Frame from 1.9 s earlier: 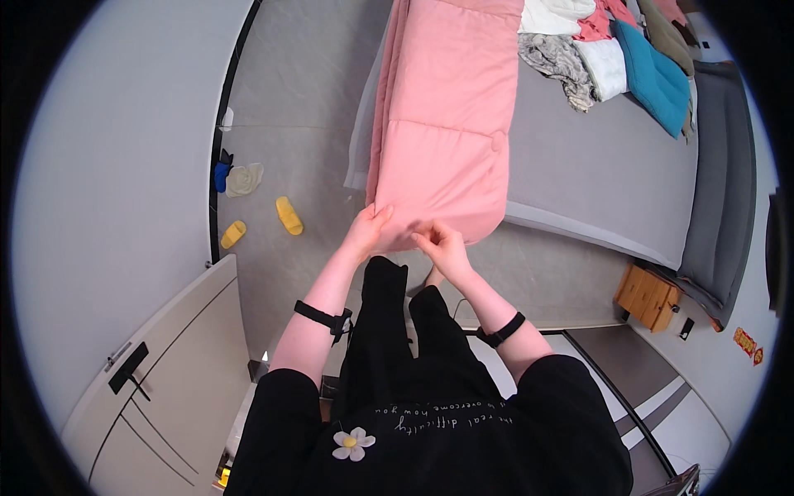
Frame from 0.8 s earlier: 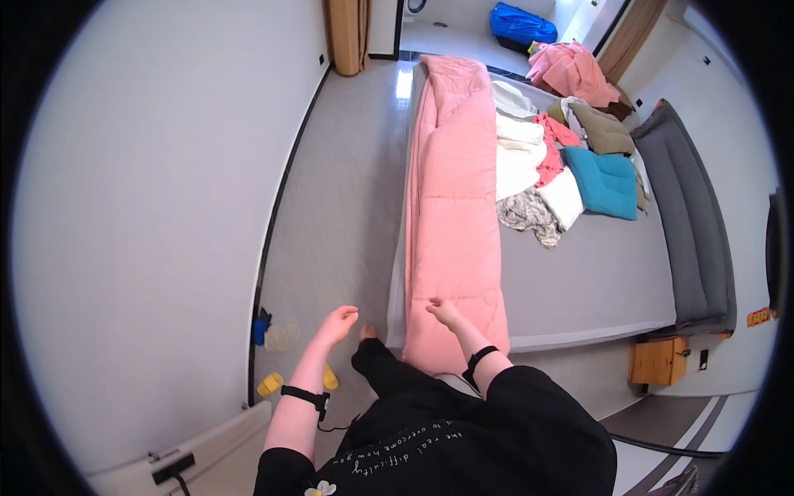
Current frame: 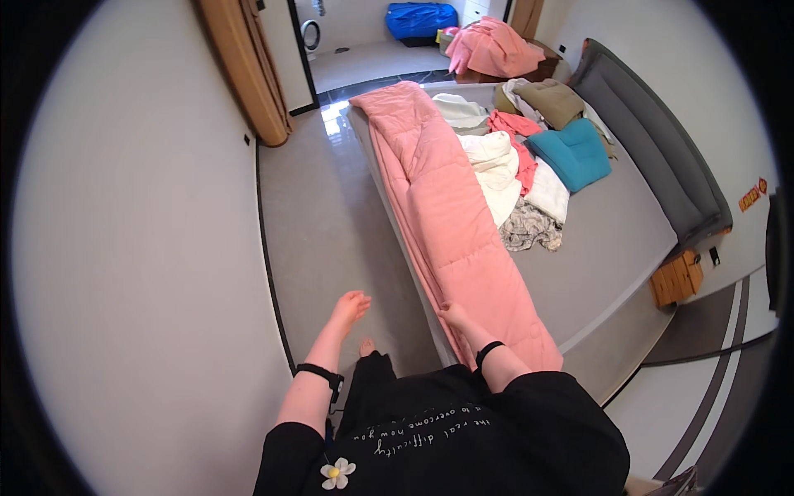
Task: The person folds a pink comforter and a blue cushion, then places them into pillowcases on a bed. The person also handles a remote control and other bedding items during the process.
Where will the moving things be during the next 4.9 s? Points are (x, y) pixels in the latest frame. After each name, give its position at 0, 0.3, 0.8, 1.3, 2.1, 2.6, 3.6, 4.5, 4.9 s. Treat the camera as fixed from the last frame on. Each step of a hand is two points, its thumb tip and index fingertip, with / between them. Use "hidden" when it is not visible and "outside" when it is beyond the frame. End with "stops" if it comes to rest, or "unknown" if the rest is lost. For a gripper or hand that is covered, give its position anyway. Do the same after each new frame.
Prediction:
pink comforter: (449, 217) (449, 217) (445, 227) (438, 224) (434, 233) (435, 197) (437, 181) (425, 179) (424, 178)
left hand: (361, 294)/(363, 292) (359, 245)/(361, 244) (384, 215)/(384, 219) (401, 188)/(395, 203) (389, 159)/(383, 164) (365, 137)/(365, 145) (367, 121)/(368, 127) (372, 108)/(365, 119) (382, 104)/(384, 111)
right hand: (437, 312)/(441, 304) (432, 291)/(440, 283) (419, 252)/(437, 235) (453, 239)/(451, 237) (419, 246)/(428, 240) (394, 160)/(398, 159) (384, 132)/(387, 132) (373, 115)/(384, 115) (369, 115)/(380, 115)

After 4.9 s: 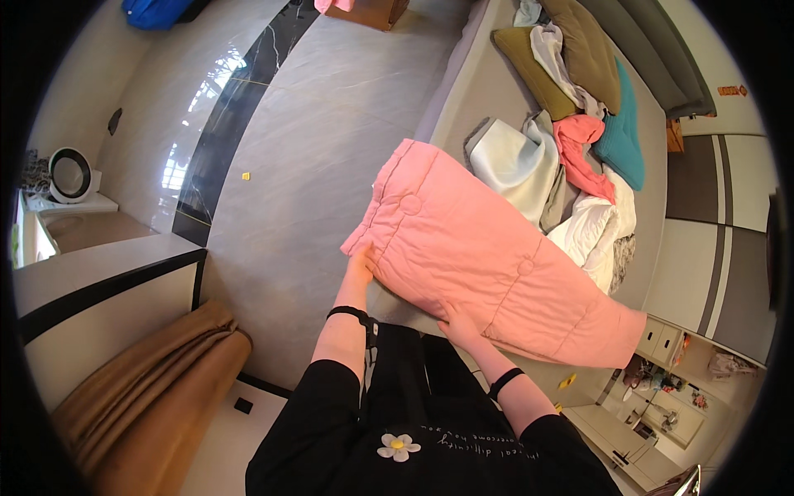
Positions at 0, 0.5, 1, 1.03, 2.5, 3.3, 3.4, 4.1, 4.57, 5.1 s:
pink comforter: (484, 254) (516, 278) (536, 303) (546, 302) (559, 334) (561, 338) (556, 346) (610, 377) (627, 380) (631, 349)
left hand: (370, 239)/(377, 239) (444, 269)/(433, 253) (388, 250)/(388, 238) (386, 254)/(386, 241) (408, 247)/(406, 243) (386, 252)/(404, 268) (432, 271)/(450, 272) (604, 369)/(615, 330) (634, 387)/(647, 356) (629, 358)/(636, 333)
right hand: (439, 323)/(442, 300) (426, 294)/(452, 255) (536, 245)/(520, 235) (555, 238)/(538, 227) (570, 343)/(577, 330) (527, 370)/(523, 354) (486, 389)/(481, 367) (601, 416)/(614, 375) (611, 413)/(633, 405) (622, 387)/(629, 377)

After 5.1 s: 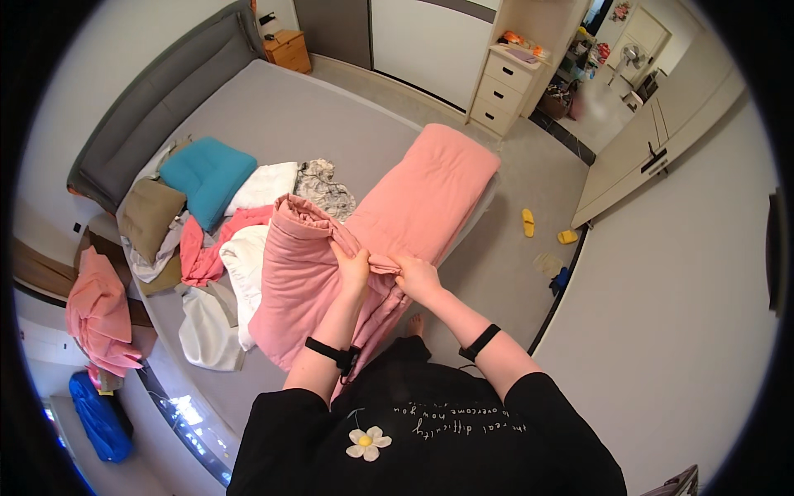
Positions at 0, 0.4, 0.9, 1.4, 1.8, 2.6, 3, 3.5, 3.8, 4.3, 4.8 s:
pink comforter: (366, 236) (377, 227) (385, 242) (399, 226) (417, 199) (421, 193) (417, 179) (380, 236) (352, 257) (336, 273) (340, 307)
left hand: (364, 251)/(333, 237) (380, 247)/(350, 237) (370, 274)/(357, 270) (406, 256)/(391, 249) (434, 226)/(424, 227) (451, 212)/(440, 217) (446, 155)/(438, 163) (415, 200)/(393, 191) (371, 242)/(349, 226) (301, 325)/(281, 312) (296, 390)/(270, 400)
right hand: (400, 275)/(390, 259) (416, 259)/(413, 248) (445, 246)/(436, 235) (478, 209)/(478, 214) (497, 175)/(496, 186) (480, 166)/(482, 171) (463, 152)/(461, 144) (454, 229)/(446, 228) (440, 258)/(433, 253) (393, 259)/(371, 248) (372, 279)/(351, 274)

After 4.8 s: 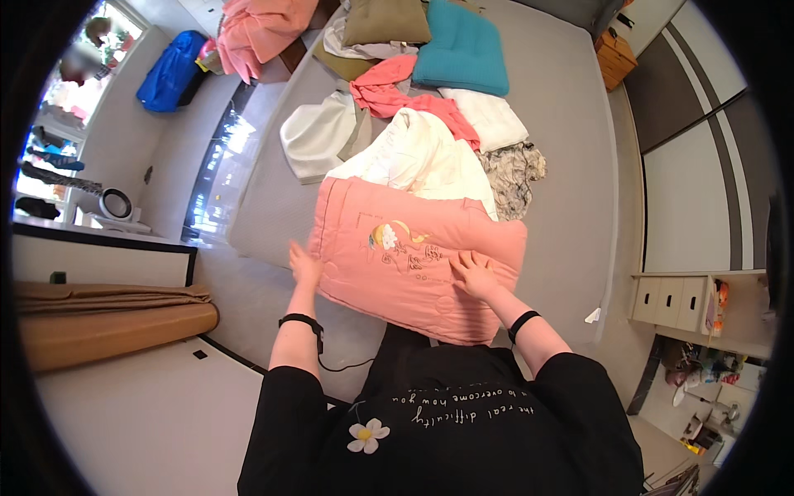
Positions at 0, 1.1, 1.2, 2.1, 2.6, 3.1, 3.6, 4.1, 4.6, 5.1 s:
pink comforter: (416, 258) (421, 251) (422, 251) (417, 251) (418, 256) (472, 247) (574, 348) (609, 380) (663, 346) (665, 298)
left hand: (314, 255)/(291, 236) (364, 213)/(379, 191) (363, 215)/(380, 191) (361, 218)/(363, 179) (356, 214)/(353, 203) (370, 196)/(361, 184) (514, 288)/(513, 279) (599, 314)/(604, 307) (675, 279)/(682, 273) (689, 261)/(694, 256)
right hand: (457, 283)/(452, 260) (486, 272)/(496, 256) (487, 274)/(498, 257) (497, 270)/(508, 251) (492, 289)/(500, 282) (556, 314)/(565, 320) (588, 423)/(590, 431) (606, 434)/(607, 443) (650, 412)/(654, 417) (676, 359)/(681, 362)

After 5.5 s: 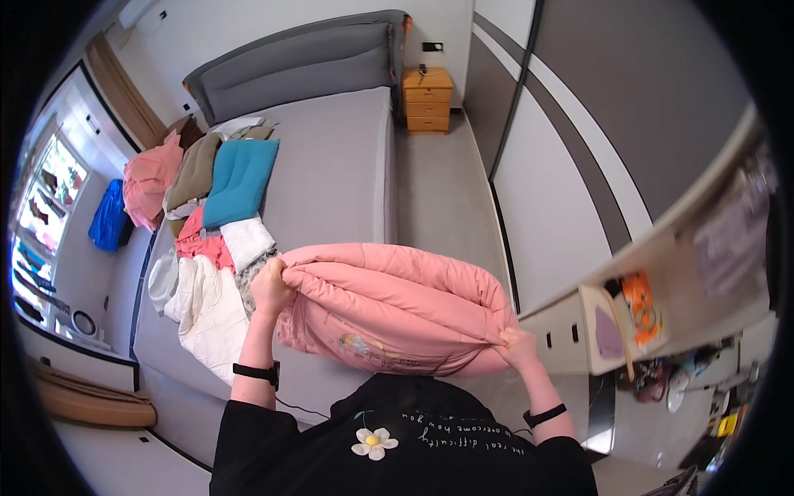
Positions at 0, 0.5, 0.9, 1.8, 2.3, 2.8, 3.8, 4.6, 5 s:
pink comforter: (397, 308) (407, 210) (396, 170) (365, 109) (337, 109) (336, 109) (339, 117) stops
left hand: (290, 273)/(283, 268) (320, 177)/(312, 173) (324, 147)/(318, 143) (313, 89)/(308, 90) (291, 78)/(290, 76) (316, 78)/(305, 75) (346, 109)/(337, 117) (344, 118)/(336, 128) (345, 131)/(338, 141)
right hand: (492, 345)/(506, 344) (496, 208)/(508, 204) (470, 141)/(480, 135) (411, 77)/(417, 73) (377, 79)/(383, 77) (364, 85)/(369, 86) (371, 79)/(370, 77) (362, 91)/(360, 93) (360, 99)/(356, 102)

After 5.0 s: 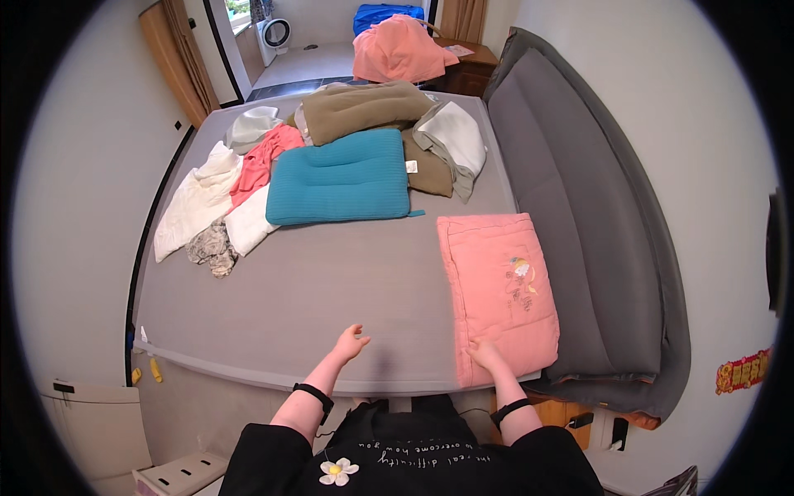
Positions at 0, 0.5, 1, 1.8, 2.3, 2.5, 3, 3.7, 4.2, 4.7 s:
gray and white pillowcase: (453, 143) (453, 143) (453, 143) (453, 143) (453, 143) (453, 143) (453, 143) (425, 206) (361, 264) (270, 320)
left hand: (369, 338)/(360, 325) (333, 333)/(329, 321) (335, 285)/(330, 273) (364, 273)/(357, 273) (374, 279)/(366, 280) (367, 284)/(359, 286) (368, 276)/(361, 279) (374, 246)/(370, 251) (327, 299)/(345, 291) (187, 318)/(189, 302)
right hand: (467, 350)/(471, 339) (447, 337)/(454, 325) (455, 246)/(461, 236) (462, 219)/(467, 219) (461, 204)/(462, 207) (462, 206)/(463, 208) (465, 200)/(465, 202) (378, 256)/(374, 263) (351, 287)/(326, 276) (282, 312)/(274, 293)

